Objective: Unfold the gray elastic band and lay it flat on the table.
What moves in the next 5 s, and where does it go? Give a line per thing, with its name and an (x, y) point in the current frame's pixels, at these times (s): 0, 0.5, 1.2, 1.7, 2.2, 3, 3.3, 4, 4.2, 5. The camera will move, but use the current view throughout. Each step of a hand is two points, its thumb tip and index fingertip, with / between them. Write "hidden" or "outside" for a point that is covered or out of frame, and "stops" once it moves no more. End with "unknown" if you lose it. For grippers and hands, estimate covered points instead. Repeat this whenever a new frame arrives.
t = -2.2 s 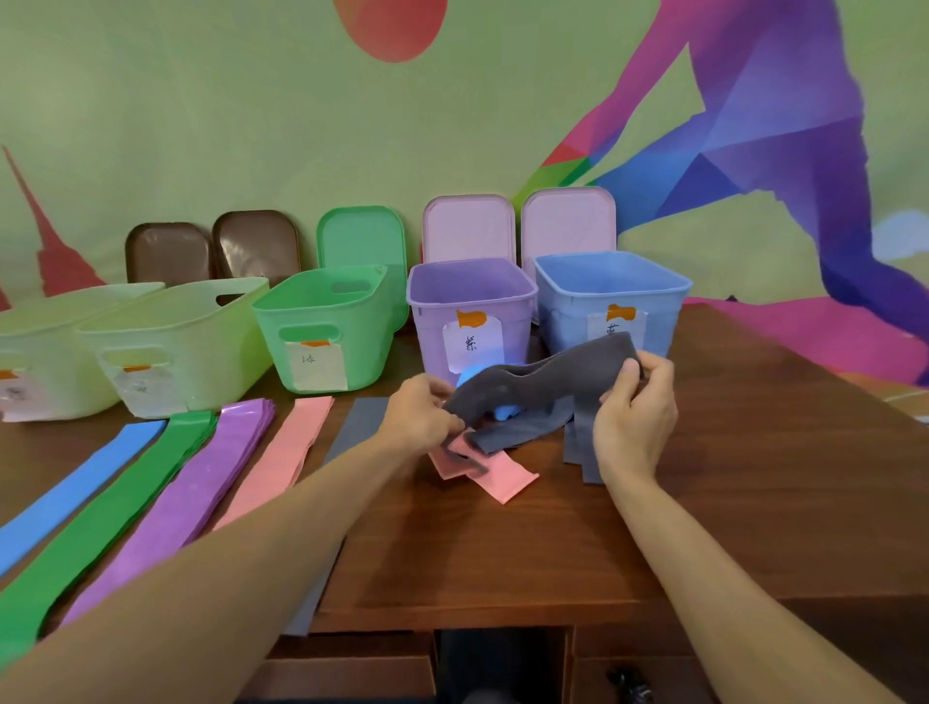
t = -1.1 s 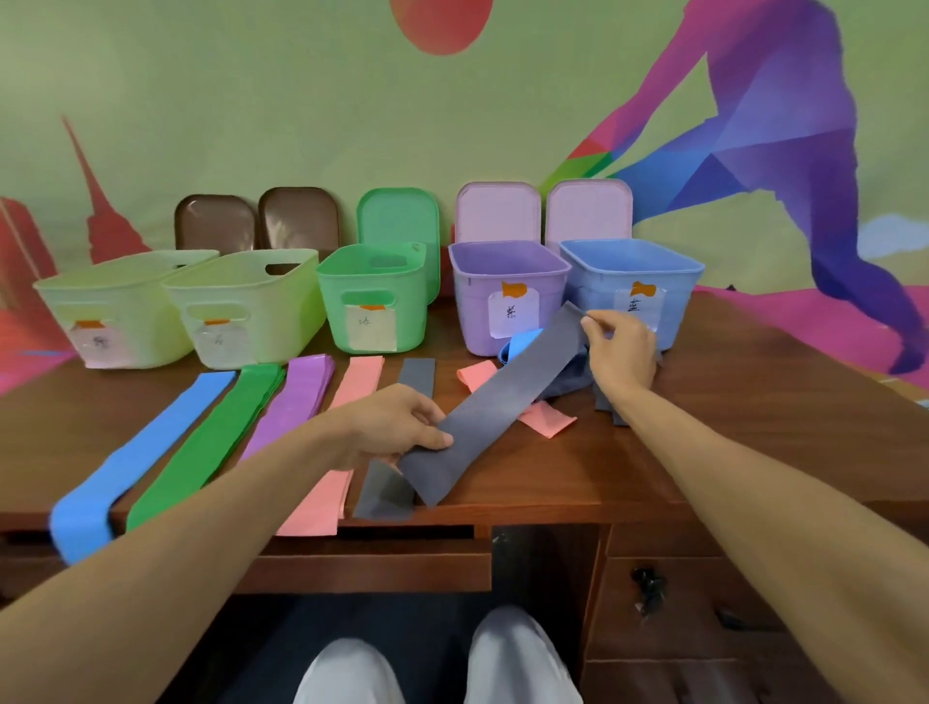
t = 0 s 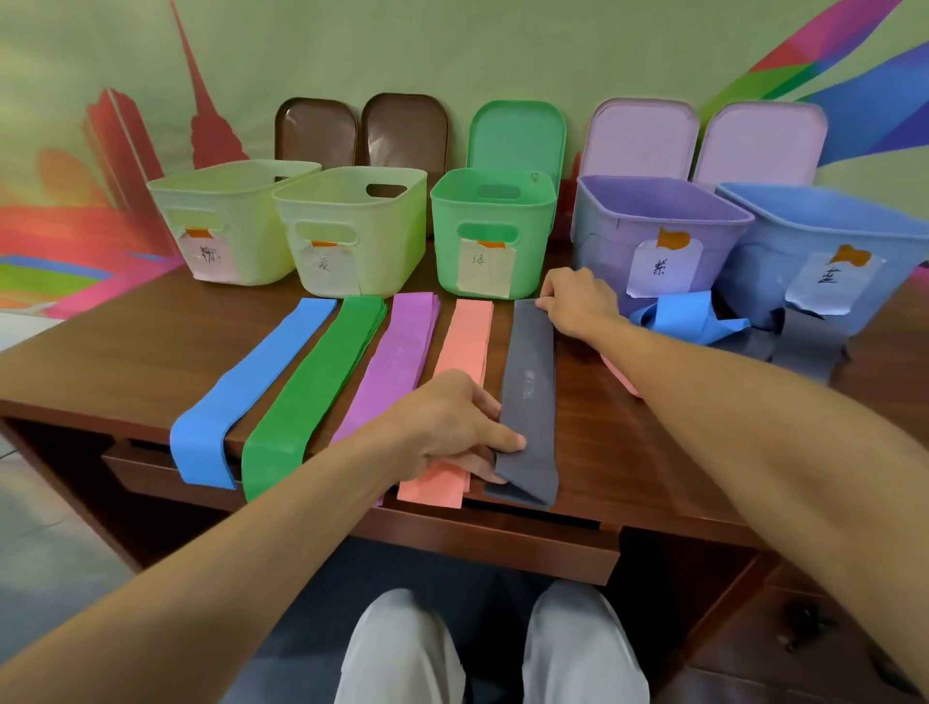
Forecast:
gray elastic band: (530, 389) (531, 397) (571, 378) stops
gray elastic band: (807, 341) (807, 341) (807, 341) (807, 341) (870, 341) outside outside (777, 341) (755, 362) (593, 366)
left hand: (531, 445)/(511, 423) (530, 442)/(505, 399) (666, 419)/(669, 406) (753, 391)/(759, 389) (767, 402)/(766, 397) (855, 354)/(881, 321) (896, 379)/(896, 369) (713, 357)/(696, 355) (682, 392)/(671, 387) (564, 401)/(562, 398)
right hand: (539, 298)/(548, 298) (543, 289)/(553, 284) (749, 315)/(743, 320) (813, 414)/(821, 409) outside outside outside (913, 269)/(914, 260) (892, 279)/(884, 276) (684, 286)/(679, 270)

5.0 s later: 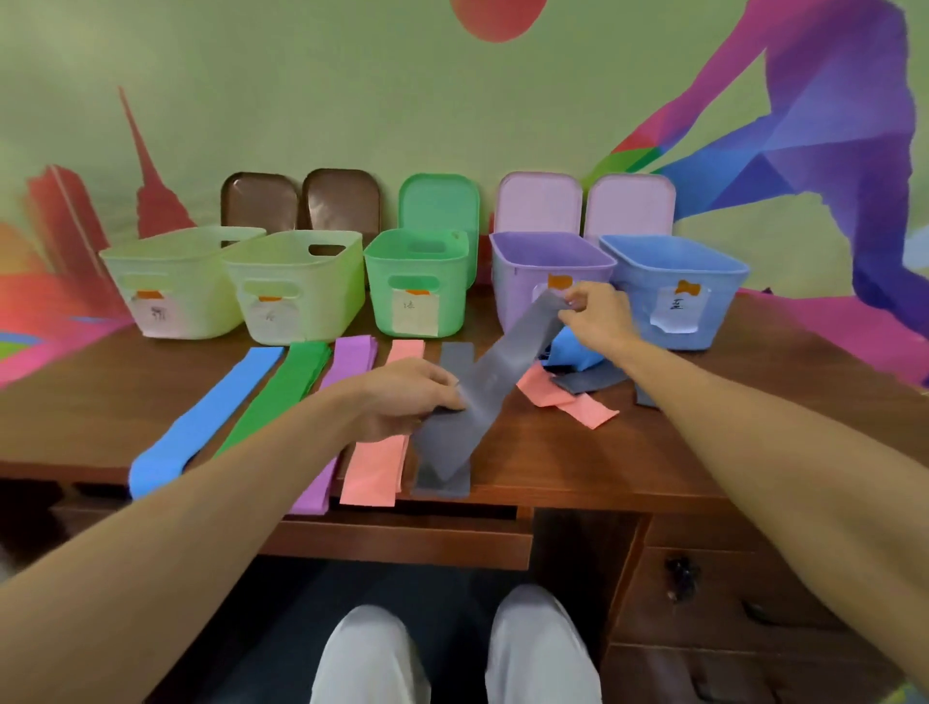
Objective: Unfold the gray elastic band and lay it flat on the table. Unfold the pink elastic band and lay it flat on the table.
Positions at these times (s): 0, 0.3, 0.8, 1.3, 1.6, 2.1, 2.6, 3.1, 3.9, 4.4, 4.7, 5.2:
gray elastic band: (489, 380) (458, 396) (449, 411) stops
pink elastic band: (559, 396) (559, 396) (559, 396) (559, 396) (559, 396) (559, 396) (545, 394) (549, 352) (565, 319) (559, 360) (515, 369) (411, 380)
left hand: (469, 409)/(468, 408) (449, 415)/(448, 419) (446, 436)/(434, 428) (453, 440)/(429, 418) (455, 442)/(454, 402) (550, 414)/(549, 389) (550, 378)/(552, 380) (554, 383)/(535, 351) (545, 323)/(552, 340) (558, 381)/(551, 382) (508, 365)/(498, 371) (371, 392)/(369, 399)
right hand: (565, 316)/(561, 305) (498, 324)/(489, 315) (460, 343)/(458, 337) (465, 344)/(461, 334) (473, 344)/(468, 338) (560, 355)/(554, 350) (558, 392)/(557, 382) (620, 323)/(611, 317) (652, 322)/(654, 314) (642, 334)/(645, 330) (608, 325)/(607, 324) (498, 308)/(497, 308)

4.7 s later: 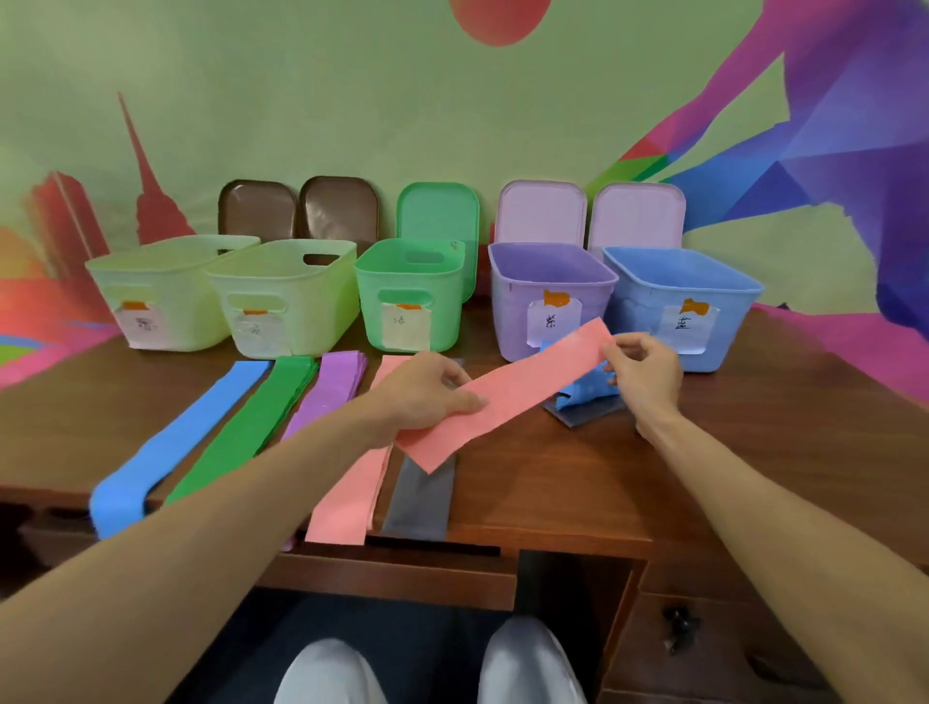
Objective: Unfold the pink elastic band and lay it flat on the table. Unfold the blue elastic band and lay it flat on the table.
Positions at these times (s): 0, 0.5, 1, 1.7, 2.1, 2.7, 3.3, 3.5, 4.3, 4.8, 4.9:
pink elastic band: (505, 392) (388, 404) (373, 433) (378, 443) (373, 432) stops
blue elastic band: (586, 388) (586, 388) (586, 388) (586, 388) (586, 388) (586, 388) (575, 369) (575, 369) (635, 327) (654, 315) (660, 315)
left hand: (492, 392)/(482, 397) (340, 421)/(340, 427) (345, 470)/(346, 452) (357, 471)/(341, 451) (365, 444)/(366, 433) (520, 415)/(524, 409) (563, 383)/(559, 387) (566, 384)/(564, 385) (565, 374)/(572, 369) (619, 356)/(612, 348) (624, 355)/(614, 355)
right hand: (607, 346)/(606, 345) (489, 327)/(488, 326) (405, 342)/(402, 341) (409, 354)/(403, 349) (431, 356)/(423, 355) (608, 358)/(602, 349) (595, 386)/(594, 378) (570, 416)/(574, 383) (711, 278)/(706, 278) (722, 266)/(722, 264) (731, 263)/(730, 261)

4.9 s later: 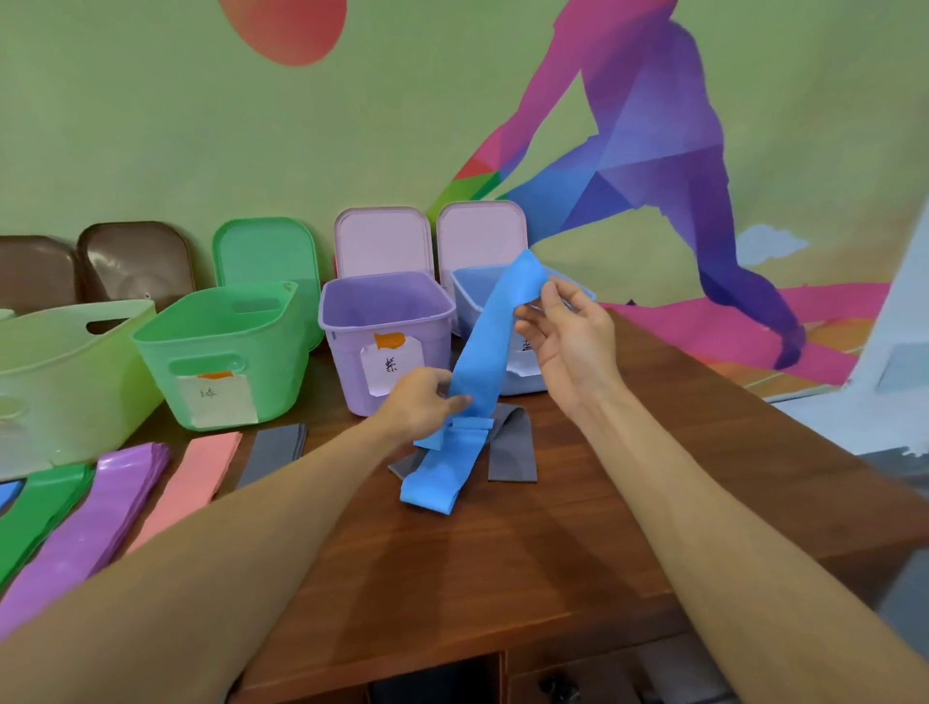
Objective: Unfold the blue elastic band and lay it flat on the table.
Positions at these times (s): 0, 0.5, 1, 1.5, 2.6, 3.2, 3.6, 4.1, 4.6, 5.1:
blue elastic band: (486, 348) (464, 345) (366, 422) (279, 439) outside outside outside stops
left hand: (468, 391)/(462, 391) (450, 341)/(445, 357) (306, 447)/(303, 464) (182, 489)/(158, 528) outside outside outside outside (377, 498)/(380, 485) (417, 448)/(423, 447)
right hand: (543, 285)/(540, 284) (553, 323)/(553, 319) (490, 340)/(485, 335) (419, 357)/(415, 353) outside (0, 470)/(13, 477) outside (192, 477)/(198, 475) (464, 437)/(454, 438) (470, 425)/(475, 420)

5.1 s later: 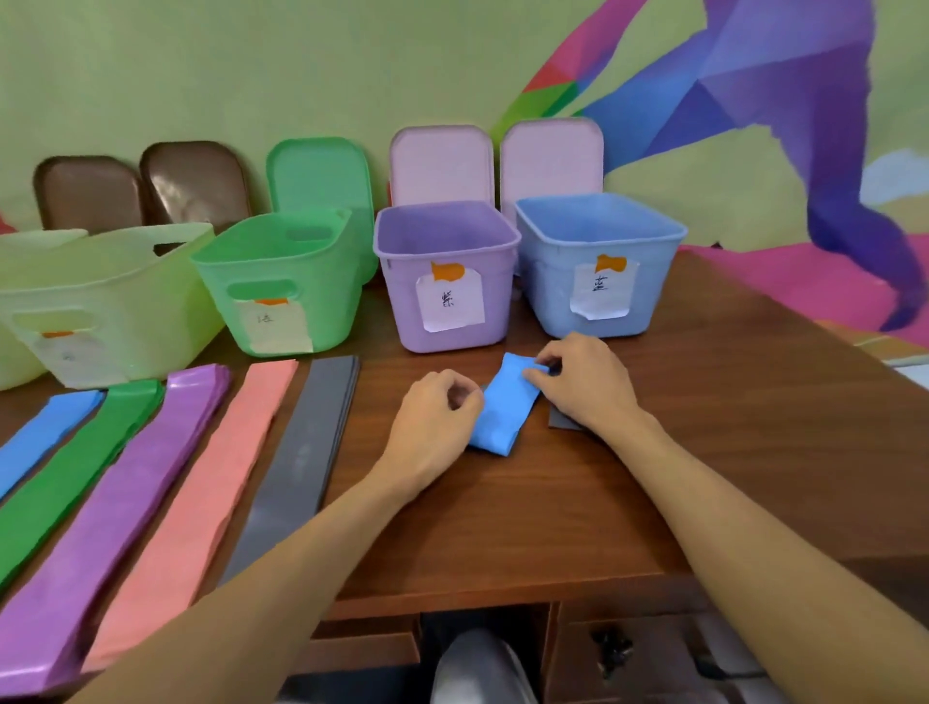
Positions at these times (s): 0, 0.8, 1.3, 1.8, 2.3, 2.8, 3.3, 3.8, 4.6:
blue elastic band: (505, 404) (521, 360) (538, 317) (525, 326) (495, 333) (341, 381) (116, 458) outside (21, 519)
left hand: (474, 388)/(480, 388) (507, 399)/(494, 392) (537, 388)/(529, 370) (497, 361)/(482, 368) (465, 365)/(441, 378) (220, 458)/(237, 457) outside outside outside
right hand: (529, 368)/(535, 363) (560, 284)/(553, 280) (587, 219)/(586, 211) (640, 232)/(636, 225) (638, 257)/(639, 250) (455, 290)/(458, 289) (223, 324)/(225, 319) (45, 365)/(49, 365) (69, 380)/(78, 388)

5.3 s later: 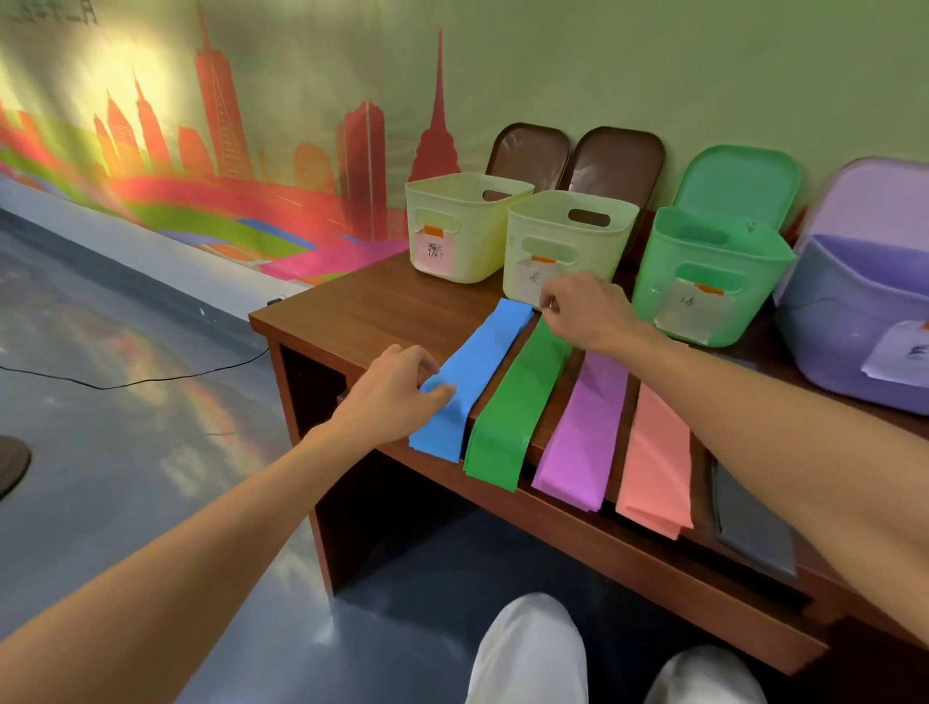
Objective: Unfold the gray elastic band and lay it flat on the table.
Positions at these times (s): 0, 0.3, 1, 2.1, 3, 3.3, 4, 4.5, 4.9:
blue elastic band: (470, 370) (497, 348) stops
gray elastic band: outside outside outside (919, 456) (824, 430) (775, 411) (742, 448) (693, 437) (685, 444)
left hand: (454, 383)/(441, 373) (500, 369)/(504, 357) outside outside (863, 411)/(865, 415) (769, 382)/(771, 390) (787, 526)/(769, 520) (781, 508)/(747, 485) (757, 518)/(722, 490)
right hand: (551, 300)/(545, 301) (618, 328)/(610, 329) outside outside outside outside (860, 377)/(838, 352) (751, 347)/(751, 331) (733, 358)/(732, 347)

